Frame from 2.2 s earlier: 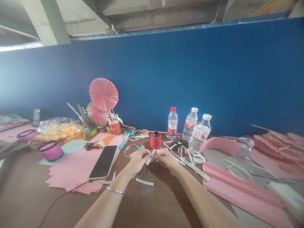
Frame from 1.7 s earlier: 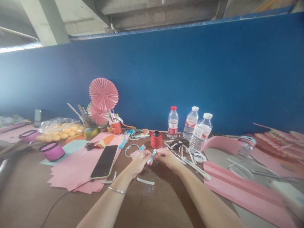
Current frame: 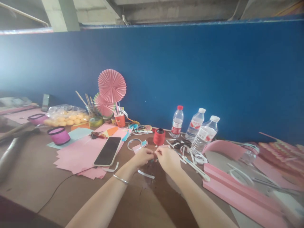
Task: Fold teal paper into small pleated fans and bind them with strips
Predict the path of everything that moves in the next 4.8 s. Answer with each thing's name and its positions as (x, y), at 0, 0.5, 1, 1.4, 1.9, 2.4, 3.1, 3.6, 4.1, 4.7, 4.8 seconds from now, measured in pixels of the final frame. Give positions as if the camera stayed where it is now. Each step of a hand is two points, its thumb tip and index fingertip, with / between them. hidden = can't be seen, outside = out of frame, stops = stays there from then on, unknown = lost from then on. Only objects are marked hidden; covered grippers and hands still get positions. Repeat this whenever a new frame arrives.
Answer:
small teal and pink pleated paper: (152, 154) (152, 148) (154, 149) (156, 150) (156, 152) (154, 149) (159, 161) (154, 154) (150, 147) (155, 149) (155, 149)
left hand: (156, 157)/(156, 161) (152, 147)/(151, 150) (154, 147)/(154, 150) (155, 149)/(154, 153) (154, 150)/(155, 153) (156, 150)/(155, 152) (159, 161)/(157, 163) (150, 159)/(152, 160) (154, 148)/(150, 151) (154, 148)/(153, 151) (154, 148)/(153, 151)
right hand: (157, 152)/(157, 155) (156, 153)/(154, 154) (156, 149)/(156, 149) (157, 150)/(155, 153) (157, 152)/(156, 154) unknown

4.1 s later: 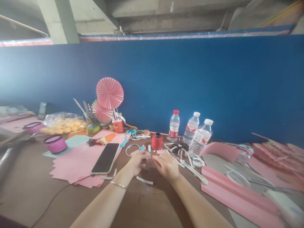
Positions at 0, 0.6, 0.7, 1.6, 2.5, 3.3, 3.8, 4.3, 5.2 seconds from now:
small teal and pink pleated paper: (149, 152) (153, 154) (153, 154) (155, 155) (154, 154) (158, 155) (153, 158) (150, 153) (155, 157)
left hand: (152, 153)/(148, 156) (152, 153)/(151, 156) (153, 153)/(151, 156) (154, 153)/(151, 157) (153, 152)/(151, 157) (149, 150)/(148, 152) (154, 154)/(153, 158) (151, 152)/(149, 155) (156, 156)/(156, 159)
right hand: (156, 159)/(153, 159) (155, 155)/(154, 158) (154, 156)/(153, 159) (155, 156)/(153, 157) (155, 154)/(155, 156) (160, 154)/(159, 154) (157, 158)/(154, 159) (158, 156)/(157, 152) (157, 154)/(156, 154)

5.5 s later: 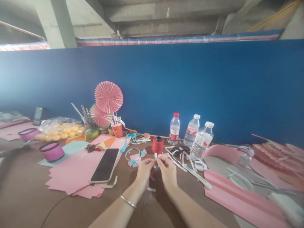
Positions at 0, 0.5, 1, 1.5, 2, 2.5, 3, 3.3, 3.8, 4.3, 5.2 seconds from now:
small teal and pink pleated paper: (156, 161) (158, 159) (159, 160) (160, 161) (161, 165) (161, 168) stops
left hand: (157, 160)/(157, 164) (157, 162)/(159, 165) (158, 162)/(160, 166) (161, 161)/(160, 165) (159, 158)/(160, 159) (158, 159)/(159, 160) (158, 158)/(157, 158) (157, 157)/(157, 159) (156, 157)/(157, 157) (157, 157)/(157, 156) (155, 153)/(153, 154)

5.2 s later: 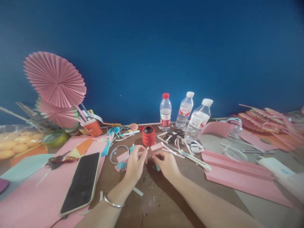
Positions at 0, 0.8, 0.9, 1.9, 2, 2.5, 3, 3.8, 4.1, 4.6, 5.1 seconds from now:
small teal and pink pleated paper: (157, 167) (157, 160) (157, 160) (151, 160) (151, 162) (151, 165) (150, 163) (155, 163) (155, 164) (154, 165) (154, 166)
left hand: (146, 150)/(145, 152) (155, 154)/(154, 157) (156, 155)/(154, 157) (153, 154)/(153, 155) (152, 153)/(152, 154) (152, 154)/(153, 153) (151, 153)/(151, 156) (152, 154)/(151, 150) (153, 154)/(146, 151) (154, 155)/(145, 151) (154, 156)/(147, 146)

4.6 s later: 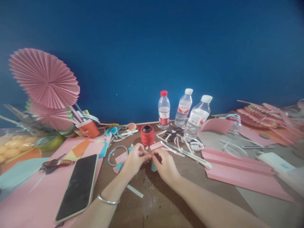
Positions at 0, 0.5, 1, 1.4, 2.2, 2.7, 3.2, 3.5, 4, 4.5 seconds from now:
left hand: (154, 155)/(144, 151) (153, 156)/(146, 146) (152, 156)/(154, 155) (151, 154)/(153, 155) (151, 152)/(151, 158) stops
right hand: (154, 156)/(151, 157) (155, 157)/(147, 155) (156, 154)/(153, 156) (155, 153)/(153, 156) (157, 155)/(153, 156) (154, 156)/(153, 159) (158, 156)/(156, 159) (155, 157)/(153, 158) (159, 158)/(158, 160) (158, 154)/(158, 157)

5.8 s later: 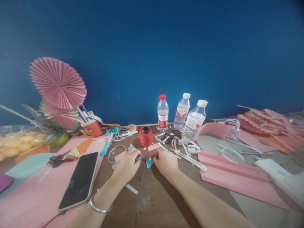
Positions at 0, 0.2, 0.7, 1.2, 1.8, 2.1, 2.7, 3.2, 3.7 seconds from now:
small teal and pink pleated paper: (147, 161) (147, 161) (147, 160) (148, 157) (153, 151) (150, 148) (151, 154) (147, 163) (147, 165)
left hand: (139, 157)/(141, 159) (138, 158)/(141, 160) (137, 157)/(139, 159) (137, 157)/(139, 159) (134, 155)/(136, 158) (135, 151)/(135, 153) (138, 153)/(134, 149) (145, 157)/(148, 156) (149, 160)/(151, 163)
right hand: (158, 157)/(158, 158) (158, 157)/(158, 158) (158, 157)/(158, 156) (161, 154)/(161, 154) (164, 149)/(166, 151) (163, 143)/(164, 145) (159, 145)/(162, 148) (152, 151)/(155, 154) (152, 150)/(153, 153)

